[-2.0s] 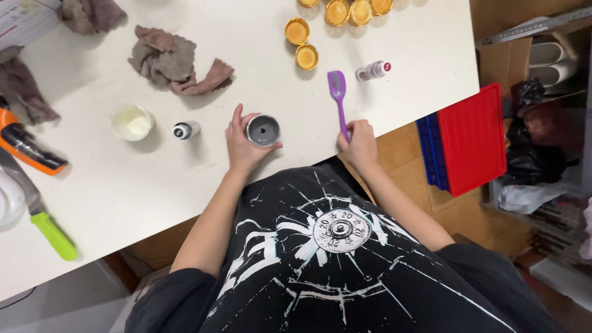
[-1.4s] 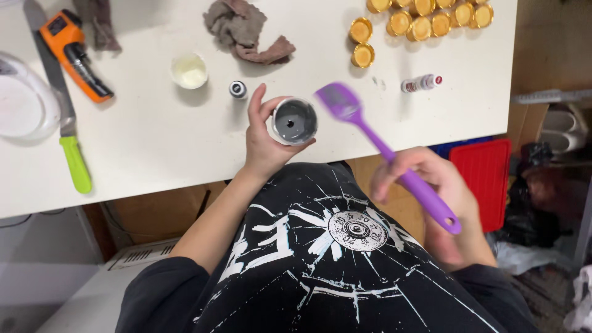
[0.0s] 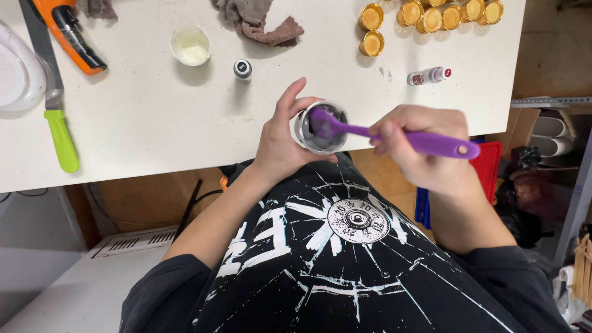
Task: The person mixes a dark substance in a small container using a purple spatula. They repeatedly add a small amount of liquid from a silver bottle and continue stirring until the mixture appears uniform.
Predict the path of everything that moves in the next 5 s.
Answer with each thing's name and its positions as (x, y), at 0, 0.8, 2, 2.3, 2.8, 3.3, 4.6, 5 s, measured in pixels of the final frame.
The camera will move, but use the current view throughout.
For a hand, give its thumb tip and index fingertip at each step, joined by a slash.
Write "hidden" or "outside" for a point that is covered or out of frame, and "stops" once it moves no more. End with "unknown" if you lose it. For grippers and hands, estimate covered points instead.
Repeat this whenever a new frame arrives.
purple spatula: (390, 138) (405, 130) (400, 144) (395, 146) (394, 151) (398, 161) (400, 139) (389, 141)
left hand: (341, 161)/(303, 80) (342, 161)/(306, 78) (343, 162)/(312, 82) (343, 161)/(312, 82) (343, 163)/(312, 82) (343, 164)/(316, 81) (348, 153)/(309, 75) (346, 152)/(308, 77)
right hand: (390, 120)/(383, 135) (394, 111)/(388, 129) (377, 136)/(384, 141) (372, 148)/(380, 145) (367, 158)/(377, 149) (372, 171)/(379, 154) (372, 135)/(382, 138) (369, 136)/(378, 140)

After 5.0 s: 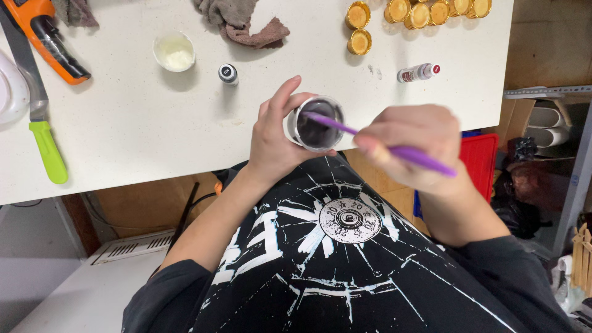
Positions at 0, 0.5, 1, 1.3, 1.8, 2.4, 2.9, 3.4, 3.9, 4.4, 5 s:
purple spatula: (377, 142) (382, 153) (374, 167) (376, 166) (401, 134) (393, 126) (395, 130) (413, 134) (408, 126) (410, 138) (418, 115)
left hand: (337, 153)/(295, 79) (334, 157)/(292, 81) (332, 161)/(295, 82) (331, 159)/(296, 82) (338, 162)/(305, 82) (335, 158)/(298, 80) (334, 158)/(297, 79) (338, 166)/(311, 82) (339, 147)/(306, 77) (338, 148)/(304, 75) (335, 145)/(303, 82)
right hand: (357, 138)/(367, 141) (353, 155)/(364, 153) (355, 165)/(362, 162) (353, 167)/(362, 163) (389, 123)/(390, 137) (389, 107)/(379, 132) (376, 104)/(376, 131) (388, 156)/(391, 130) (417, 100)/(398, 121) (407, 129)/(397, 137) (431, 90)/(410, 115)

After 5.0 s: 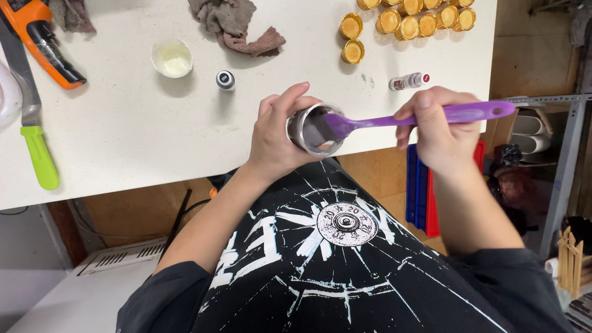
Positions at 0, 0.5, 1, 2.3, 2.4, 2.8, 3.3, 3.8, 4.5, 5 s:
small white cup of dark mixture: (316, 130) (319, 131) (322, 134) (337, 139) (337, 140) (334, 135) (339, 134) (340, 140) (346, 139) (334, 132)
purple spatula: (414, 118) (401, 150) (396, 142) (410, 168) (416, 166) (417, 147) (429, 101) (423, 161) (445, 128) (428, 160)
left hand: (334, 148)/(305, 86) (333, 152)/(303, 87) (336, 156)/(310, 91) (353, 161)/(322, 96) (352, 162)/(323, 98) (349, 157)/(321, 96) (355, 151)/(327, 97) (351, 167)/(326, 88) (358, 160)/(334, 93) (356, 151)/(315, 90)
right hand: (427, 95)/(406, 119) (392, 138)/(389, 151) (369, 138)/(377, 142) (389, 192)/(392, 170) (391, 186)/(394, 169) (398, 155)/(401, 151) (421, 80)/(407, 98) (401, 196)/(403, 169) (425, 117)/(423, 131) (403, 176)/(402, 156)

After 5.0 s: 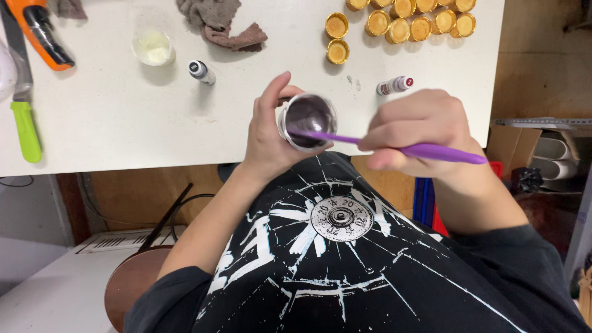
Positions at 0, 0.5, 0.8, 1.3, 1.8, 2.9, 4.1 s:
purple spatula: (388, 145) (373, 132) (367, 129) (369, 148) (401, 108) (388, 144) (378, 108)
left hand: (332, 144)/(285, 76) (332, 143)/(292, 81) (328, 143)/(290, 82) (325, 145)/(286, 84) (331, 142)/(294, 88) (332, 147)/(295, 84) (329, 146)/(291, 83)
right hand: (361, 159)/(366, 142) (343, 149)/(355, 135) (341, 147)/(352, 133) (349, 172)/(354, 152) (397, 87)/(388, 113) (383, 171)/(386, 146) (368, 84)/(361, 111)

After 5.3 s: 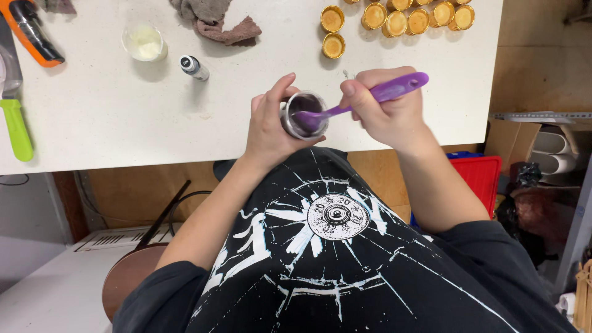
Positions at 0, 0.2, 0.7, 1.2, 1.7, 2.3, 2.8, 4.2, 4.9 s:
small white cup of dark mixture: (304, 115) (304, 114) (302, 114) (294, 116) (303, 120) (306, 110) (282, 95) (250, 84) (250, 84)
purple spatula: (361, 102) (368, 99) (361, 97) (378, 114) (365, 103) (367, 114) (338, 82) (290, 80) (290, 80)
small dye bottle with black-topped cap: (194, 68) (194, 68) (194, 68) (194, 68) (194, 68) (194, 68) (194, 68) (184, 63) (249, 118)
left hand: (322, 141)/(290, 78) (323, 140)/(289, 77) (323, 139)/(291, 76) (317, 135)/(280, 78) (324, 140)/(289, 84) (328, 133)/(287, 69) (304, 119)/(262, 60) (213, 75)/(196, 54) (244, 126)/(239, 104)
right hand: (345, 81)/(345, 105) (353, 77)/(350, 103) (352, 77)/(350, 101) (367, 96)/(363, 115) (378, 68)/(359, 99) (377, 88)/(366, 113) (341, 61)/(333, 86) (286, 128)/(290, 128) (265, 145)/(263, 125)

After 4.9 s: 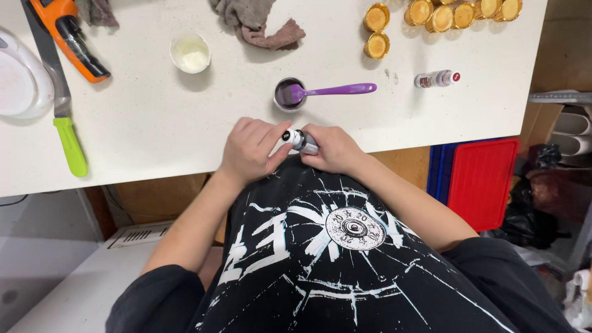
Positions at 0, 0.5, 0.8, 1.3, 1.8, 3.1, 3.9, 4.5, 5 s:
small dye bottle with black-topped cap: (302, 142) (309, 133) (308, 117) (313, 102) (310, 101) (311, 104) (304, 124) (301, 126) (228, 91)
left hand: (291, 144)/(288, 124) (291, 119)/(283, 118) (262, 84)/(281, 107) (203, 103)/(234, 111) (207, 102)/(237, 109) (211, 102)/(242, 111) (318, 141)/(294, 93) (309, 135)/(287, 92) (243, 99)/(202, 75)
right hand: (305, 155)/(303, 136) (304, 148)/(304, 130) (306, 128)/(305, 118) (307, 113)/(316, 96) (305, 113)/(315, 98) (304, 115)/(312, 98) (318, 128)/(298, 124) (317, 114)/(294, 124) (327, 99)/(324, 92)

